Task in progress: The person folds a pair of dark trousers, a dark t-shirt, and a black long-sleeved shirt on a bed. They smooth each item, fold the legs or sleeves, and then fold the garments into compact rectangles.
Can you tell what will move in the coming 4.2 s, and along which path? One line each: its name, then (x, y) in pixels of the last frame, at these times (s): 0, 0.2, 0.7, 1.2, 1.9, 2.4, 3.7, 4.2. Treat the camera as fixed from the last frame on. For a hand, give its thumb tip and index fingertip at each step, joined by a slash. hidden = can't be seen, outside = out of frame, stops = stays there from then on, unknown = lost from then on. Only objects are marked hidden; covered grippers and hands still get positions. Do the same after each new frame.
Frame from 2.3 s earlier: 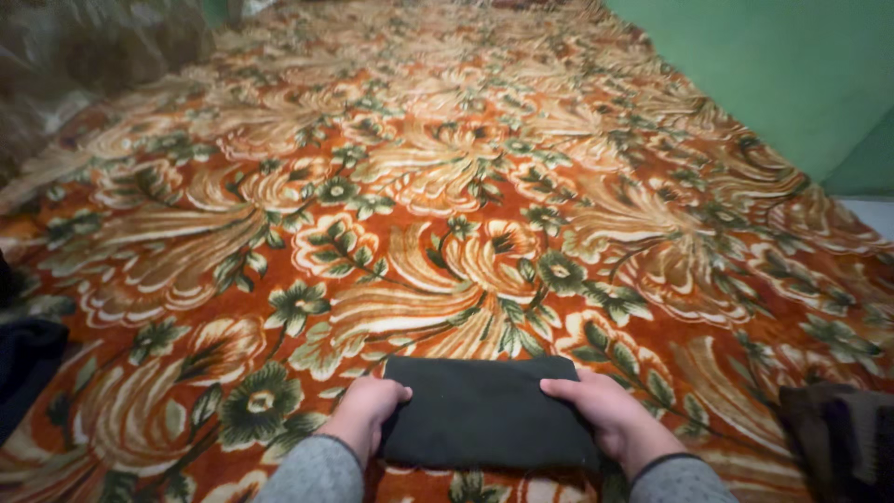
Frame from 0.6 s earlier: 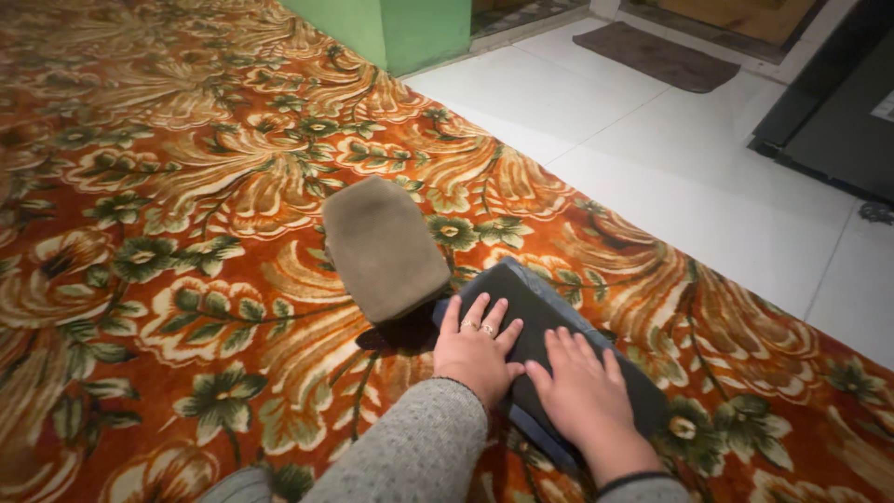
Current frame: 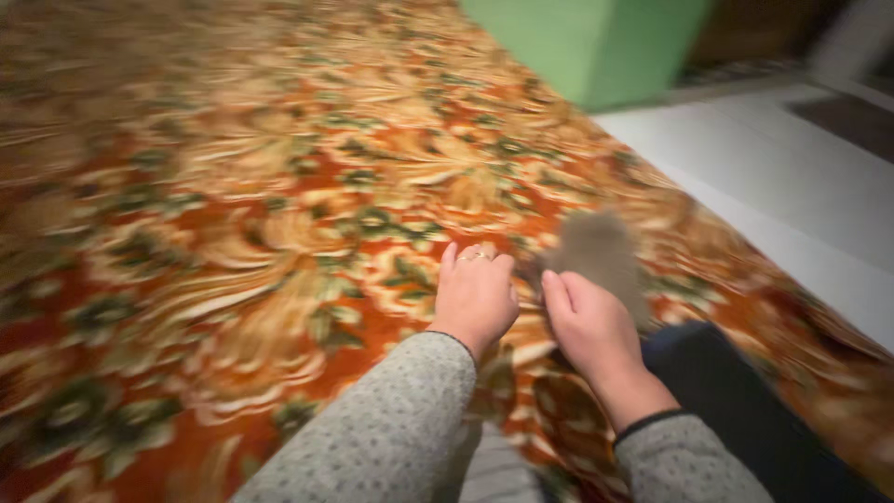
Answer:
dark gray trousers: outside outside outside outside (301, 307) (338, 286) (334, 312) (393, 335)
left hand: (506, 283)/(506, 275) (328, 304)/(330, 305) outside outside (136, 186)/(120, 187) (173, 138)/(173, 135) (304, 302)/(280, 326) (350, 306)/(359, 281)
right hand: (554, 280)/(555, 298) (360, 252)/(375, 276) (43, 395)/(89, 410) (75, 387)/(107, 406) (255, 248)/(261, 247) (351, 295)/(358, 290) (305, 393)/(302, 378) (370, 271)/(367, 271)

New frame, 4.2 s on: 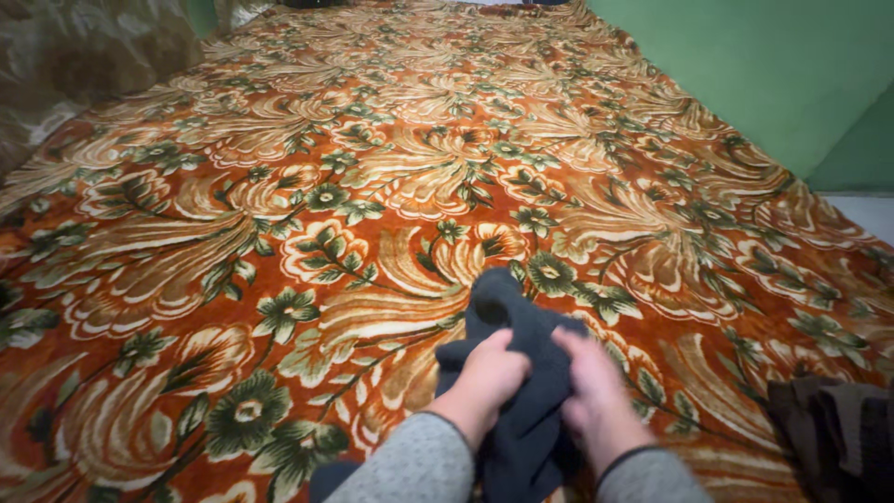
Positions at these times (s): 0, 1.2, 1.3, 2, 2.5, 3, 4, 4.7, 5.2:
dark gray trousers: (524, 384) (452, 358) (417, 363) (407, 359) (401, 374) (405, 363) (404, 371) (413, 404) (401, 383)
left hand: (530, 365)/(539, 336) (299, 364)/(297, 358) (244, 376)/(234, 380) (298, 342)/(277, 337) (270, 362)/(238, 346) (331, 502)/(358, 414) (257, 417)/(225, 420) outside/(367, 454) (320, 454)/(327, 442)
right hand: (556, 329)/(547, 326) (553, 485)/(562, 452) (577, 497)/(586, 471) (628, 324)/(630, 310) (572, 415)/(578, 426) (584, 500)/(576, 476) (581, 443)/(604, 451) (617, 494)/(621, 468) (524, 481)/(513, 463)

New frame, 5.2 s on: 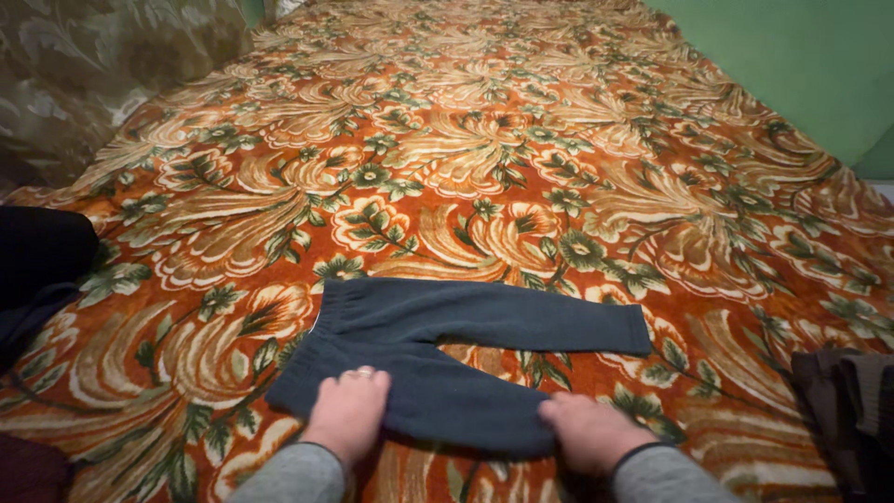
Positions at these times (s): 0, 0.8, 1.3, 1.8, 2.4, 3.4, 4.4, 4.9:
dark gray trousers: (440, 349) (487, 307) (481, 310) (497, 352) (487, 347) (454, 335) (456, 321) (455, 323)
left hand: (373, 398)/(379, 389) (363, 236)/(368, 236) (448, 328)/(443, 282) (453, 386)/(471, 339) (469, 390)/(479, 368) (579, 416)/(552, 348) (456, 342)/(465, 331) (467, 341)/(471, 341)
right hand: (558, 438)/(547, 422) (651, 305)/(652, 303) (640, 322)/(643, 335) (676, 350)/(672, 356) (690, 352)/(688, 355) (516, 301)/(519, 298) (495, 357)/(473, 335) (543, 313)/(559, 304)

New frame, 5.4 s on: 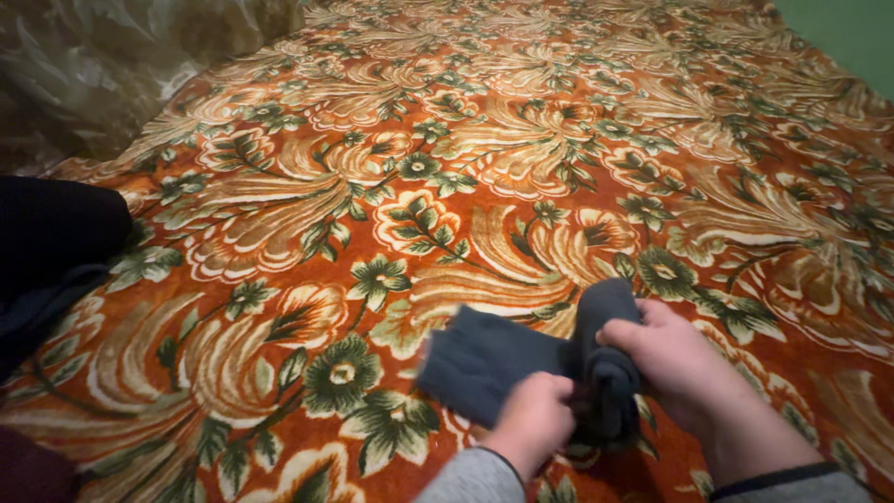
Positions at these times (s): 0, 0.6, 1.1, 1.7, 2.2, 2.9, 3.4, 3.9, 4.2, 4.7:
dark gray trousers: (538, 363) (546, 370) (518, 374) (513, 383) (508, 384) (567, 395) outside outside outside outside
left hand: (580, 408)/(583, 398) (496, 345)/(521, 363) (495, 347)/(476, 352) (478, 350)/(441, 357) (466, 337)/(440, 350) (509, 343)/(505, 351) outside outside outside outside
right hand: (604, 332)/(599, 318) (492, 350)/(526, 337) (506, 361)/(497, 347) (515, 392)/(536, 346) (489, 384)/(495, 330) (630, 390)/(609, 378) outside outside outside outside

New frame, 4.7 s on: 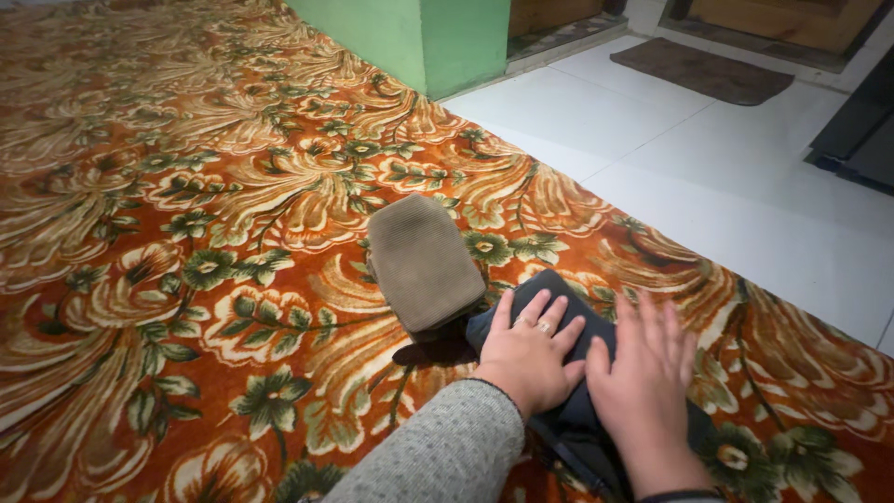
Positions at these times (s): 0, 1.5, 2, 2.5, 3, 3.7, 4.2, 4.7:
dark long-sleeved shirt with tags: outside outside outside outside (33, 350) outside (52, 386) (187, 403)
left hand: (580, 365)/(576, 318) outside unknown
right hand: (597, 345)/(624, 301) outside outside outside outside outside (86, 364)/(78, 368) (239, 334)/(257, 344)

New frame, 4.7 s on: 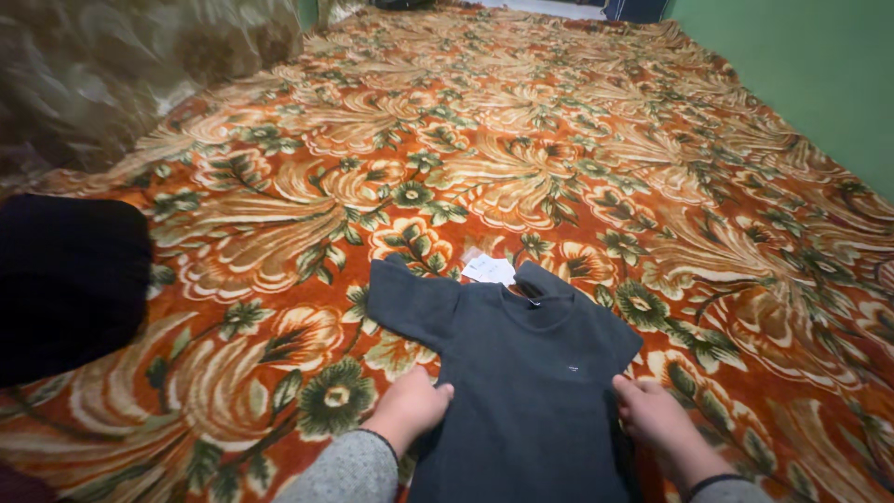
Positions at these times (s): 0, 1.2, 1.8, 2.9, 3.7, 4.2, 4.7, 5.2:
dark long-sleeved shirt with tags: (520, 391) (527, 393) (531, 397) (538, 487) (537, 471) (530, 452) (526, 419) (520, 428)
left hand: (450, 385)/(423, 383) (451, 353)/(454, 360) (470, 440)/(449, 444) outside/(421, 449) (598, 481)/(553, 395) (593, 480)/(549, 392) (455, 338)/(477, 348) (471, 333)/(464, 319)
right hand: (618, 381)/(617, 397) (834, 382)/(820, 396) (595, 452)/(599, 448) (650, 500)/outside (759, 387)/(735, 377) (760, 342)/(764, 343) (480, 344)/(502, 323) (571, 380)/(595, 348)

